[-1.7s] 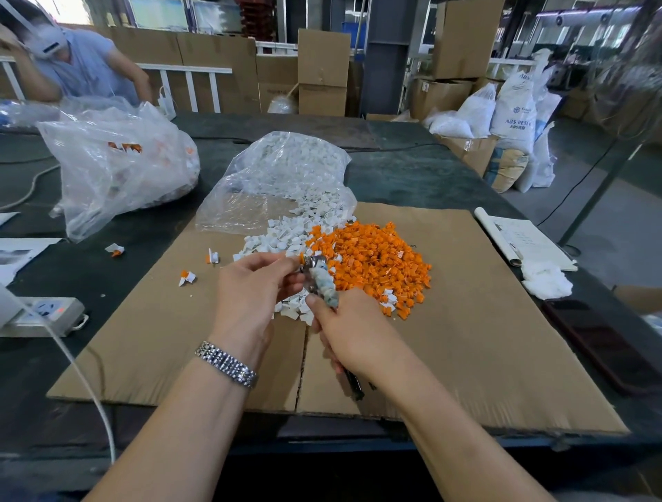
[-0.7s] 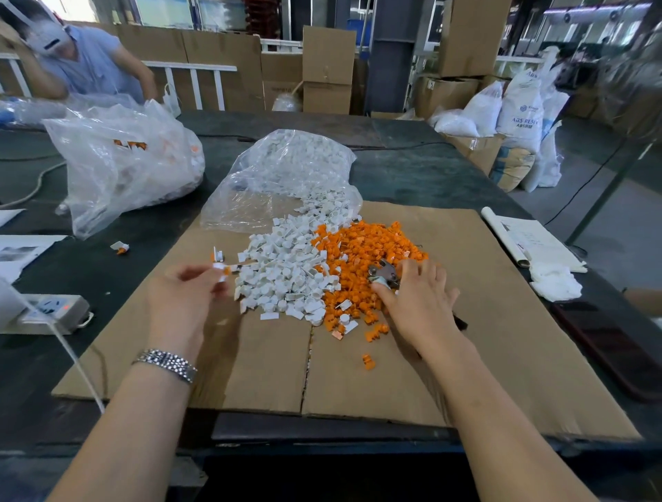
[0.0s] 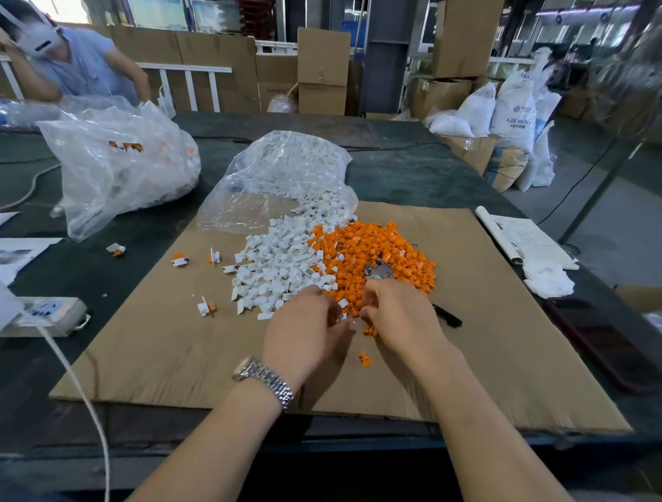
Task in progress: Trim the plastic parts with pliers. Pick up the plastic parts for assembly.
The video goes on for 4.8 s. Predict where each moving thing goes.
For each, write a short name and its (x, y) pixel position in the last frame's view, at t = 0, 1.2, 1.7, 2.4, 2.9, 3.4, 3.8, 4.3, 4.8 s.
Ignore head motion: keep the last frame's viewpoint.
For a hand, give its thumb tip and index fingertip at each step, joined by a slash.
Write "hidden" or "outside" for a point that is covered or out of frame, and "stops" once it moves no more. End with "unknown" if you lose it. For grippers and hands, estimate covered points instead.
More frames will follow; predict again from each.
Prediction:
pliers with taped head: (382, 273) (382, 273) (382, 273) (382, 273) (387, 287) (389, 244) (327, 273) (318, 279) (313, 284)
white and orange plastic part: hidden (338, 282) (330, 284) (326, 288) (318, 287) (314, 268) (300, 253) (296, 256) (291, 267)
left hand: (352, 313)/(341, 311) (333, 287)/(340, 279) (325, 288)/(327, 284) (327, 298)/(325, 292) (320, 295)/(315, 288) (312, 273)/(309, 270) (297, 257)/(294, 254) (291, 265)/(289, 261) (289, 273)/(287, 271)
right hand: (363, 306)/(365, 305) (348, 274)/(343, 272) (336, 289)/(328, 273) (334, 295)/(330, 281) (384, 305)/(409, 289) (380, 263)/(378, 275) (316, 290)/(315, 299) (305, 292)/(306, 305) (292, 288)/(310, 314)

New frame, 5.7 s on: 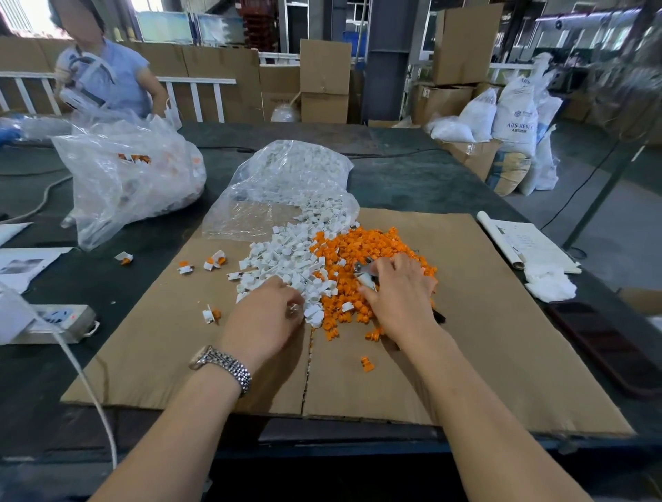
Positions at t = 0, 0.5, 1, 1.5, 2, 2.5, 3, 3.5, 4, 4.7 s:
pliers with taped head: (367, 276) (422, 309) stops
white and orange plastic part: hidden hidden hidden hidden (320, 298) (321, 294) (314, 284) stops
left hand: (302, 301)/(305, 296) (300, 304)/(302, 301) (296, 303)/(299, 300) (311, 300)/(312, 300) (309, 302)/(319, 301) (313, 297)/(322, 288) (312, 289)/(318, 277) (313, 287)/(314, 288) (317, 293)/(312, 290) (312, 295)/(308, 292)
right hand: (357, 283)/(371, 270) (348, 312)/(342, 310) (344, 295)/(347, 294) (336, 293)/(331, 293) (328, 284)/(327, 289) (330, 282)/(331, 287) (320, 285)/(322, 281) (316, 294)/(321, 279) stops

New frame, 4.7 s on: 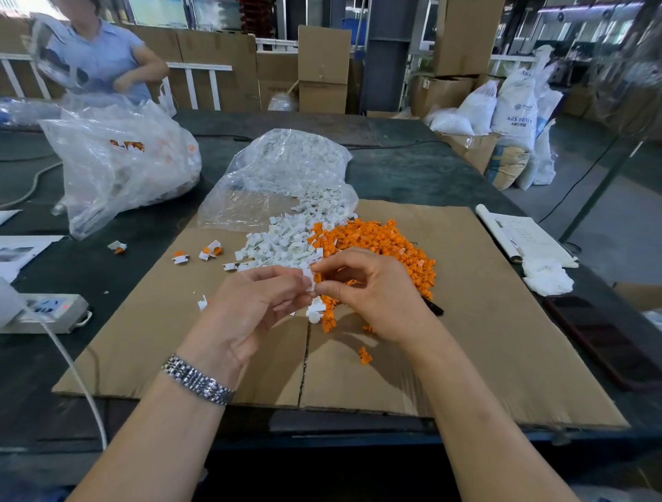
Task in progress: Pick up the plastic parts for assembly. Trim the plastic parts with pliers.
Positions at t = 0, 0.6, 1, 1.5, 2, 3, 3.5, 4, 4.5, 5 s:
pliers with taped head: (429, 305) (371, 276) (373, 264) (323, 254) (314, 263) (335, 253) (372, 267) (431, 294) stops
white and orange plastic part: (311, 278) (312, 272) (307, 269) (292, 240) (289, 244) (271, 261) (195, 259) stops
left hand: (311, 286)/(307, 282) (312, 276)/(306, 270) (308, 272)/(303, 271) (292, 240)/(288, 241) (289, 245)/(286, 245) (263, 260)/(264, 262) (265, 275)/(269, 272) (311, 310)/(315, 307) (310, 291)/(310, 280) (311, 293)/(315, 270)
right hand: (319, 285)/(315, 268) (368, 293)/(396, 284) (376, 279)/(399, 276) (318, 277)/(318, 293) (304, 280)/(307, 295) (329, 260)/(353, 286) (363, 274)/(392, 264) (358, 306)/(368, 304) (357, 276)/(363, 274) (336, 262)/(341, 260)

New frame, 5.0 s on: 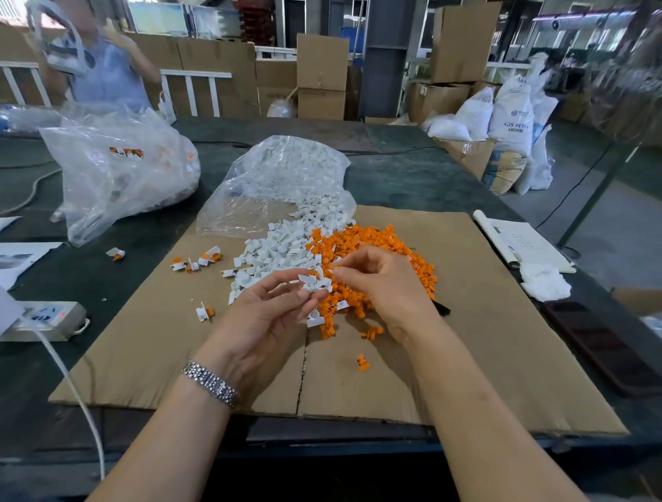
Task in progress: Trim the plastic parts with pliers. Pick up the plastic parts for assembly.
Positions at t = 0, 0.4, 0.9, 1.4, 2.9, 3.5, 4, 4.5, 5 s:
pliers with taped head: (439, 307) (439, 307) (439, 307) (439, 307) (439, 307) (439, 307) (375, 280) (341, 261) (308, 273)
white and orange plastic part: (310, 285) (308, 279) (305, 275) (299, 270) (307, 284) (306, 285) (306, 281) (289, 255) (286, 252)
left hand: (308, 300)/(313, 277) (313, 291)/(310, 271) (305, 284)/(313, 267) (296, 283)/(302, 267) (301, 288)/(303, 288) (307, 290)/(301, 286) (306, 284)/(301, 283) (290, 255)/(287, 257) (285, 253)/(280, 255)
right hand: (333, 269)/(338, 267) (321, 269)/(321, 273) (316, 269)/(316, 271) (305, 274)/(312, 269) (313, 285)/(311, 271) (330, 279)/(330, 257) (370, 298)/(397, 285) (341, 291)/(338, 292) (305, 289)/(306, 311)

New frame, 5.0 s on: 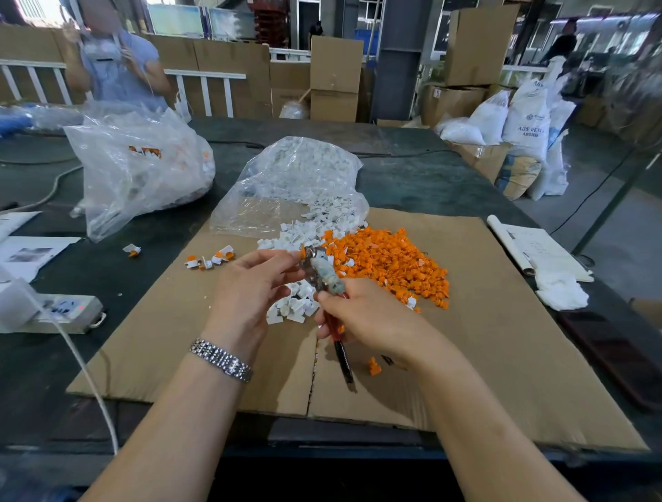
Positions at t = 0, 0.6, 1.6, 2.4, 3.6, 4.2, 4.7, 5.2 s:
pliers with taped head: (326, 276) (322, 287) (393, 284) (449, 315) stops
white and orange plastic part: (302, 254) (301, 263) (185, 281) stops
white and orange plastic part: hidden hidden hidden (325, 301) (322, 286) (324, 283) (325, 286) (328, 288)
left hand: (299, 254)/(295, 256) (297, 265)/(294, 267) (313, 300)/(316, 297) (326, 307)/(335, 297) (319, 298)/(327, 279) (319, 291)/(326, 281) (323, 294)/(320, 293) (326, 295)/(322, 295)
right hand: (318, 291)/(319, 313) (305, 294)/(322, 321) (378, 287)/(400, 276) (355, 287)/(351, 284) (332, 292)/(326, 274) (329, 292)/(328, 273) (331, 295)/(330, 274) (331, 298)/(331, 277)

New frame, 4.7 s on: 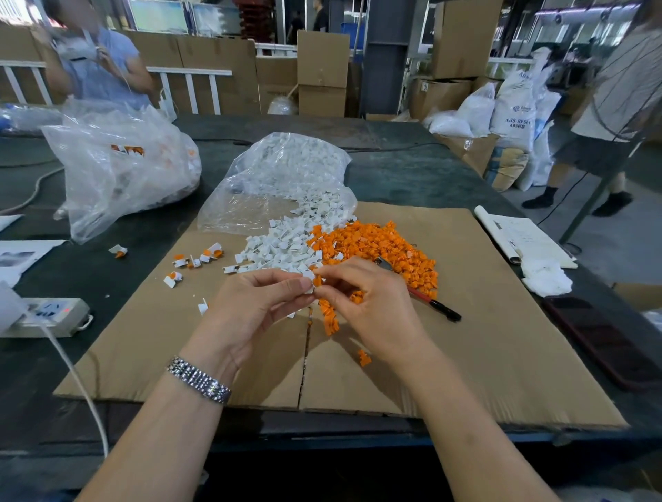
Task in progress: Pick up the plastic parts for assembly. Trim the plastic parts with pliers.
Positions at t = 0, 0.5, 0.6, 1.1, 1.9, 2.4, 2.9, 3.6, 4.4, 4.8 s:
pliers with taped head: (416, 295) (416, 295) (416, 295) (387, 282) (322, 275) (312, 279) (367, 268) (439, 310) stops
white and orange plastic part: (312, 279) (315, 281) (316, 279) (312, 276) (296, 254) (292, 261) (264, 274) (218, 261) stops
small orange plastic part: hidden hidden hidden hidden hidden hidden hidden hidden (348, 268) (333, 265)
left hand: (310, 287)/(308, 286) (314, 289)/(310, 288) (313, 287)/(310, 287) (312, 278)/(307, 277) (293, 252)/(292, 256) (289, 264)/(290, 263) (258, 268)/(260, 272) (345, 298)/(338, 289) (324, 281)/(325, 276) (313, 281)/(324, 269)
right hand: (319, 288)/(317, 267) (319, 291)/(318, 270) (319, 290)/(320, 268) (384, 302)/(408, 292) (314, 291)/(314, 308) (298, 288)/(311, 314) (358, 282)/(368, 287) (347, 301)/(362, 294) (357, 266)/(353, 262) (339, 266)/(339, 261)

